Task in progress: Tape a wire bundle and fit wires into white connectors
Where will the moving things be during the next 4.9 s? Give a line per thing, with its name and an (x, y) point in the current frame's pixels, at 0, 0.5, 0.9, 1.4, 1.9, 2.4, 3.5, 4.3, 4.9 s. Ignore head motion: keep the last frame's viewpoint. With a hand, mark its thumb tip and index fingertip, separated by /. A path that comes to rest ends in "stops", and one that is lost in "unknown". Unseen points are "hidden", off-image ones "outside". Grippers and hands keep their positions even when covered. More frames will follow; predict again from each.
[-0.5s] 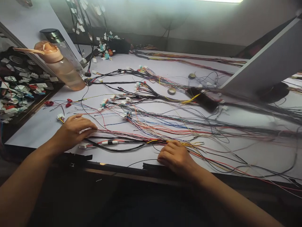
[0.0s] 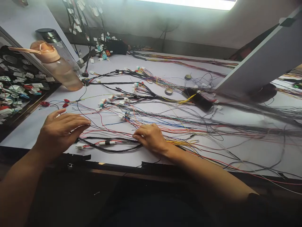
thin black wire: (153, 154) (151, 137) (158, 132) (169, 126) (164, 144) (153, 152) (132, 150) (130, 151) (127, 148)
small white connector with black lead: hidden hidden hidden (50, 118) (134, 172) (140, 164) (125, 149) (124, 151) (114, 165)
left hand: (87, 127)/(90, 124) (131, 142)/(135, 136) (129, 143)/(135, 136) (59, 118)/(66, 109) (139, 149)/(144, 148) (135, 148)/(139, 143) (128, 150)/(129, 156) (124, 148)/(122, 159) (116, 151)/(120, 151)
right hand: (134, 137)/(136, 137) (149, 115)/(149, 121) (184, 110)/(176, 110) (172, 134)/(168, 141) (163, 132)/(170, 142) (146, 143)/(146, 147) (132, 150)/(133, 152) (135, 151)/(132, 153) (136, 146)/(138, 150)

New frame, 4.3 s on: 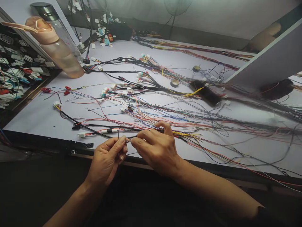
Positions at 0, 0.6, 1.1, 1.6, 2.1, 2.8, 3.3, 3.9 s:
thin black wire: (132, 141) (129, 137) (127, 136) (159, 131) (162, 120) (160, 121) (159, 118) (145, 108)
small white connector with black lead: (126, 140) (116, 154) (116, 171) (86, 141) hidden hidden hidden hidden
white connector with multicolored wires: (124, 109) (124, 109) (124, 109) (124, 109) (124, 109) (124, 108) (129, 103) (130, 88)
left hand: (127, 138)/(125, 149) (118, 141)/(122, 141) (122, 151)/(125, 145) (80, 130)/(76, 125) unknown
right hand: (138, 141)/(135, 143) (139, 136)/(141, 141) (140, 135)/(141, 141) (196, 112)/(188, 119) (210, 89)/(204, 99) (197, 97)/(191, 105) (169, 99)/(165, 108) (144, 88)/(146, 95)

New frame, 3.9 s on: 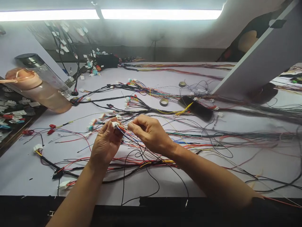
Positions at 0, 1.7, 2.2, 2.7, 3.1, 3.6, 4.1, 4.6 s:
thin black wire: (132, 149) (126, 172) (128, 167) (130, 165) (126, 165) (127, 164) (130, 157) (130, 157)
white connector with multicolored wires: (115, 125) (101, 139) (106, 138) (111, 149) (115, 122) stops
left hand: (114, 122)/(113, 119) (98, 136)/(106, 133) (102, 139)/(108, 136) (107, 149)/(112, 147) (115, 124)/(117, 121) (115, 124)/(113, 121) (111, 119)/(114, 126) (111, 119)/(113, 129)

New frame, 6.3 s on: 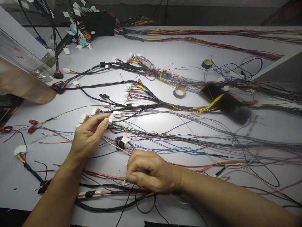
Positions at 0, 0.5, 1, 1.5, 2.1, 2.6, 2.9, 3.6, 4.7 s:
thin black wire: (131, 190) (123, 226) (130, 207) (131, 203) (131, 200) (130, 201) (129, 205) (129, 205) (131, 203)
white connector with multicolored wires: (110, 120) (127, 142) (121, 149) (126, 153) (130, 154) (129, 150) (130, 152) (129, 154) (132, 153)
left hand: (107, 121)/(108, 117) (125, 145)/(131, 135) (118, 154)/(121, 143) (123, 156)/(125, 146) (126, 158)/(127, 147) (124, 157)/(125, 144) (125, 158)/(126, 147) (126, 158)/(126, 148) (128, 157)/(129, 147)
right hand: (129, 181)/(134, 185) (125, 190)/(126, 192) (137, 162)/(141, 175) (139, 159)/(143, 173) (143, 155)/(147, 168) (138, 159)/(139, 163) (142, 161)/(145, 165) (144, 165)/(144, 163) (140, 159)/(141, 160)

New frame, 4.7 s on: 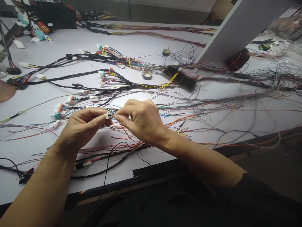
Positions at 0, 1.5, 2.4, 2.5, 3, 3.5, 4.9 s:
thin black wire: (113, 148) (112, 148) (114, 147) (112, 147) (112, 138) (112, 144) (112, 145)
white connector with multicolored wires: (109, 116) (114, 120) (107, 115) (103, 114) (95, 110) (81, 104) (69, 127)
left hand: (105, 118)/(106, 113) (112, 123)/(111, 116) (104, 117)/(106, 112) (98, 116)/(102, 110) (92, 112)/(94, 106) (78, 106)/(78, 100) (69, 127)/(63, 123)
right hand: (115, 116)/(117, 120) (119, 120)/(120, 123) (119, 115)/(121, 111) (111, 120)/(117, 116) (120, 126)/(126, 130) (127, 130)/(133, 133) (158, 160)/(155, 155)

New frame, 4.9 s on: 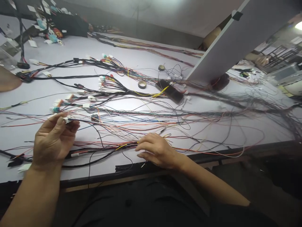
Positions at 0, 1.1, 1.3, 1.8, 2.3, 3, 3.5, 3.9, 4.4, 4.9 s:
thin black wire: (101, 140) (95, 156) (95, 156) (95, 156) (96, 156) (105, 133) (104, 136) (103, 136) (102, 136) (102, 139)
white connector with multicolored wires: (67, 120) (63, 146) (63, 146) (63, 146) (64, 145) (84, 111) (85, 113) (85, 113) (82, 111) (72, 114)
left hand: (68, 119)/(63, 115) (58, 147)/(60, 144) (59, 147)/(60, 143) (59, 146)/(60, 142) (59, 145)/(59, 143) (82, 111)/(83, 109) (83, 113)/(84, 110) (82, 112)/(83, 109) (79, 109)/(81, 108) (69, 113)/(69, 110)
right hand: (138, 156)/(136, 153) (127, 132)/(127, 134) (126, 136)/(126, 132) (124, 135)/(124, 129) (95, 109)/(94, 106) (92, 106)/(95, 107) (91, 105)/(96, 108) (90, 105)/(95, 107) (90, 104)/(96, 107) (92, 102)/(94, 104)

